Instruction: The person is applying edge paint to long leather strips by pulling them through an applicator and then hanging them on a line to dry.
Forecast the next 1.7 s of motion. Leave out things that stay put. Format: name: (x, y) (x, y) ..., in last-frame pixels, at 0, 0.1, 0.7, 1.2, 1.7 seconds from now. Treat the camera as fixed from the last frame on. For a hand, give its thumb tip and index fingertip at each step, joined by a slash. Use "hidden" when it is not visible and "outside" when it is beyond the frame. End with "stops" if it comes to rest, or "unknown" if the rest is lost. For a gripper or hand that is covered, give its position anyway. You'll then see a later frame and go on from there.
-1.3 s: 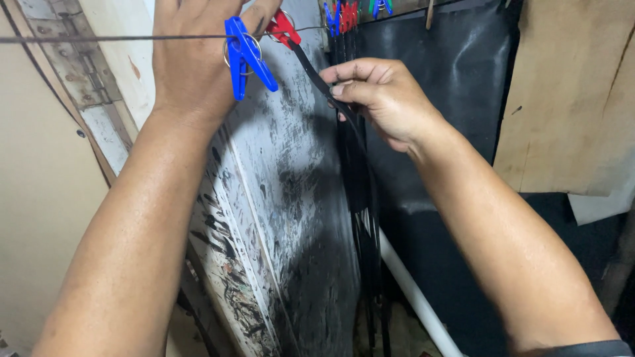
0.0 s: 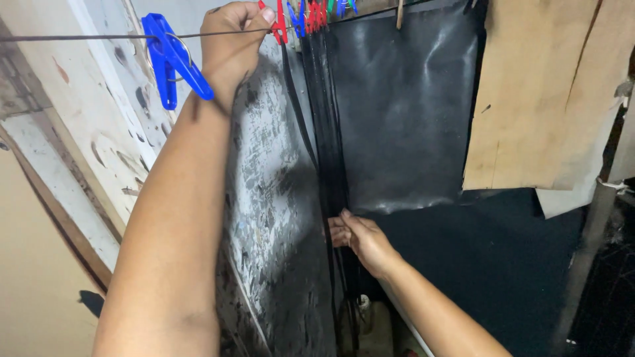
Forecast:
left hand: (269, 9)/(256, 34) (269, 9)/(256, 34) (267, 9)/(261, 34) (242, 26)/(238, 25) (324, 283)/(317, 266)
right hand: (345, 211)/(324, 224) (345, 218)/(325, 231) (346, 233)/(328, 247) (341, 237)/(323, 254) (350, 245)/(329, 260)

